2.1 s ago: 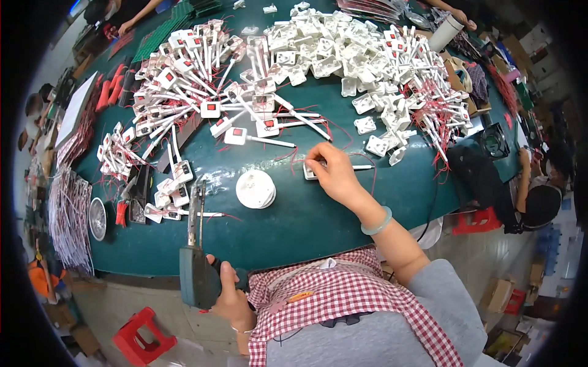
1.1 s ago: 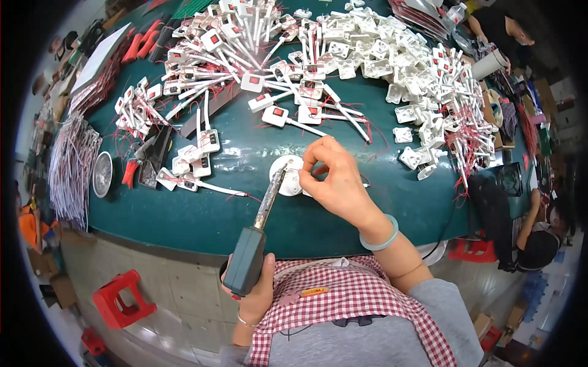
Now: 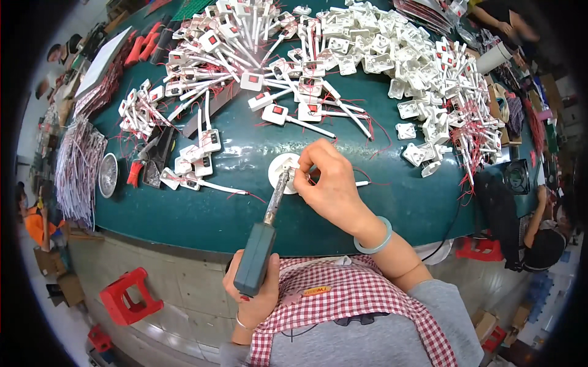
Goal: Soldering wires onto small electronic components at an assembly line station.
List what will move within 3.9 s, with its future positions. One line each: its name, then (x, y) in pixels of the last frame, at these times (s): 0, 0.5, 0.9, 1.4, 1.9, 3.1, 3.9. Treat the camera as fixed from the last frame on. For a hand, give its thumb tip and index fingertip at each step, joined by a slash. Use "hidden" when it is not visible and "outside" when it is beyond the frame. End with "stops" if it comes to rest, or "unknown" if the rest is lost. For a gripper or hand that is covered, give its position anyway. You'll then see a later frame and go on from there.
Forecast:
dark green soldering gun: (258, 249) (258, 248) (256, 248) (251, 250) (256, 248) (267, 174) (264, 173)
white switch housing with stem and red wires: (313, 179) (312, 178) (313, 178) (314, 178) (313, 178) (312, 178) (313, 226)
left hand: (274, 256)/(264, 256) (273, 255)/(264, 256) (273, 255)/(263, 257) (271, 257)/(260, 254) (274, 256)/(263, 257) (290, 184)/(276, 182) (287, 183)/(273, 181)
right hand: (301, 171)/(307, 170) (301, 171)/(308, 169) (298, 173)/(307, 171) (299, 171)/(308, 170) (300, 170)/(307, 170) (302, 169)/(308, 168) (317, 199)/(309, 196)

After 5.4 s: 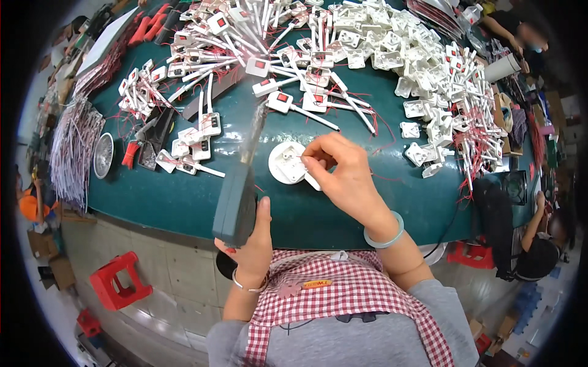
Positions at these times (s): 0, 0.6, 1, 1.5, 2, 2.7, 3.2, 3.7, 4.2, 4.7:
dark green soldering gun: (237, 195) (243, 240) (251, 239) (258, 238) (241, 245) (258, 157) (264, 151) (265, 151) (258, 151) (273, 185)
white switch housing with stem and red wires: (314, 179) (309, 177) (309, 176) (309, 175) (309, 174) (310, 169) (309, 170) (315, 186) (310, 190) (311, 190)
left hand: (263, 201)/(247, 192) (265, 244)/(253, 241) (271, 245)/(258, 241) (273, 248)/(260, 241) (264, 251)/(252, 247) (276, 171)/(257, 164) (281, 165)/(262, 155) (282, 165)/(261, 153) (278, 163)/(257, 153) (291, 193)/(277, 185)
right hand: (308, 160)/(310, 158) (300, 159)/(305, 157) (301, 159)/(307, 157) (301, 160)/(306, 157) (300, 160)/(305, 156) (302, 157)/(305, 155) (301, 159)/(306, 155) (330, 156)/(329, 153) (322, 190)/(314, 180) (324, 192)/(322, 183)

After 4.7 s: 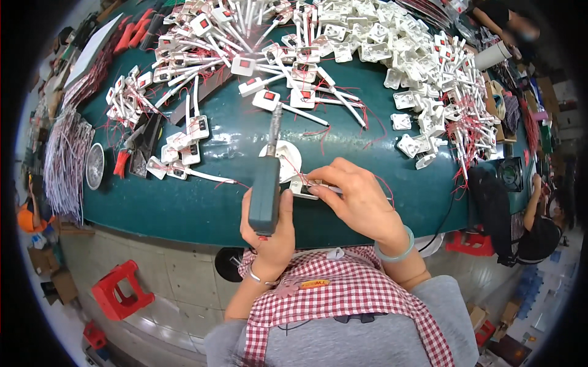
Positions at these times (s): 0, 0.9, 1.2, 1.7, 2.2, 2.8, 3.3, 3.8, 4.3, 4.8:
dark green soldering gun: (266, 185) (269, 177) (265, 175) (247, 165) (252, 149) (255, 143) (229, 234) (245, 245) stops
white switch housing with stem and red wires: (304, 188) (304, 192) (301, 190) (301, 187) (301, 188) (301, 193) (296, 194) stops
left hand: (283, 192)/(269, 185) (291, 190)/(276, 181) (289, 188)/(275, 182) (277, 176)/(261, 171) (272, 165)/(258, 158) (269, 158)/(257, 150) (254, 233)/(240, 230) (265, 249)/(253, 247) stops
right hand: (317, 190)/(314, 180) (299, 180)/(300, 179) (308, 166)/(311, 166) (296, 163)/(299, 159) (291, 162)/(296, 158) stops

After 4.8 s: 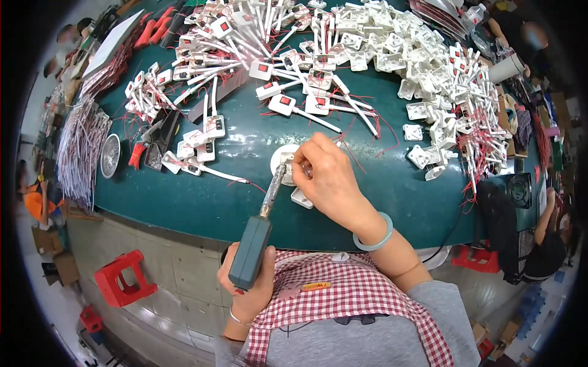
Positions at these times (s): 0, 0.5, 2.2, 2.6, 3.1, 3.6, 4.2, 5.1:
dark green soldering gun: (253, 242) (237, 251) (165, 246) (184, 246) (185, 249) (189, 240) (240, 182) (265, 171)
white switch housing with stem and red wires: (302, 197) (303, 197) (223, 157) stops
white square plastic base: hidden hidden hidden (324, 160) (291, 166) (293, 161) stops
white switch housing with stem and red wires: (320, 81) (320, 81) (320, 81) (320, 81) (320, 81) (321, 81) (311, 181) (320, 195)
left hand: (271, 249)/(260, 247) (260, 253)/(248, 249) (185, 238)/(179, 232) (206, 238)/(198, 228) (205, 241)/(195, 232) (208, 235)/(199, 227) (272, 196)/(256, 182) (289, 185)/(274, 179)
right hand: (298, 166)/(303, 164) (297, 165)/(302, 163) (420, 112)/(415, 102) (329, 147)/(311, 135) (285, 169)/(273, 158) (349, 107)/(351, 97) (345, 183)/(333, 179) (314, 170)/(315, 166)

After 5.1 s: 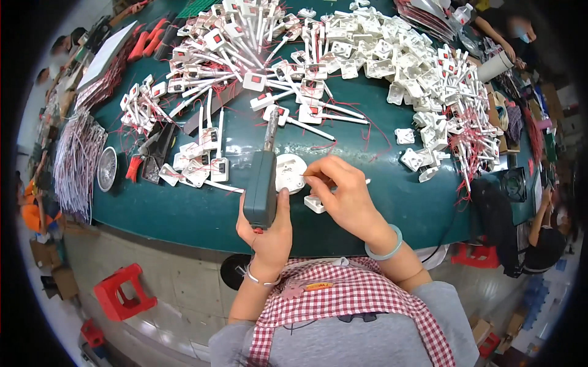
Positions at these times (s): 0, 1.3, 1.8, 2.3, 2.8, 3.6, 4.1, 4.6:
dark green soldering gun: (262, 181) (245, 236) (247, 248) (250, 247) (249, 247) (244, 246) (245, 244) (237, 247)
white switch housing with stem and red wires: (316, 202) (302, 196) (300, 195) hidden hidden (299, 196) stops
left hand: (285, 193)/(270, 188) (268, 243)/(252, 228) (267, 254)/(256, 247) (268, 255)/(258, 251) (266, 256)/(256, 252) (259, 255)/(251, 250) (262, 257)/(253, 252) (259, 257)/(248, 250)
right hand: (310, 178)/(310, 174) (302, 174)/(305, 168) (303, 175)/(304, 165) stops

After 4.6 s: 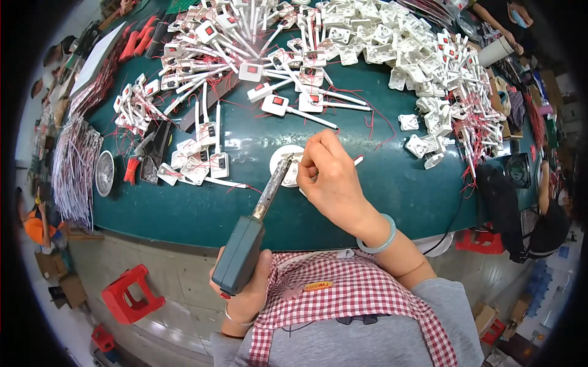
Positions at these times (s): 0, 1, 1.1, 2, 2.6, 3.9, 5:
dark green soldering gun: (242, 245) (265, 195) (265, 193) (270, 193) (275, 187) (269, 176) (252, 239)
white switch housing with stem and red wires: (304, 189) (306, 192) (304, 193) (312, 187) (307, 196) (316, 187) (309, 187)
left hand: (265, 254)/(253, 247) (290, 201)/(278, 196) (291, 199)/(279, 195) (297, 199)/(283, 193) (300, 196)/(285, 188) (294, 187)/(279, 180) (274, 240)/(261, 233)
right hand: (305, 167)/(306, 154) (316, 191)/(319, 187) (313, 194)/(318, 192) (329, 182)/(327, 169) (320, 199)/(316, 190) (312, 169)/(314, 163) (299, 164)/(304, 163)

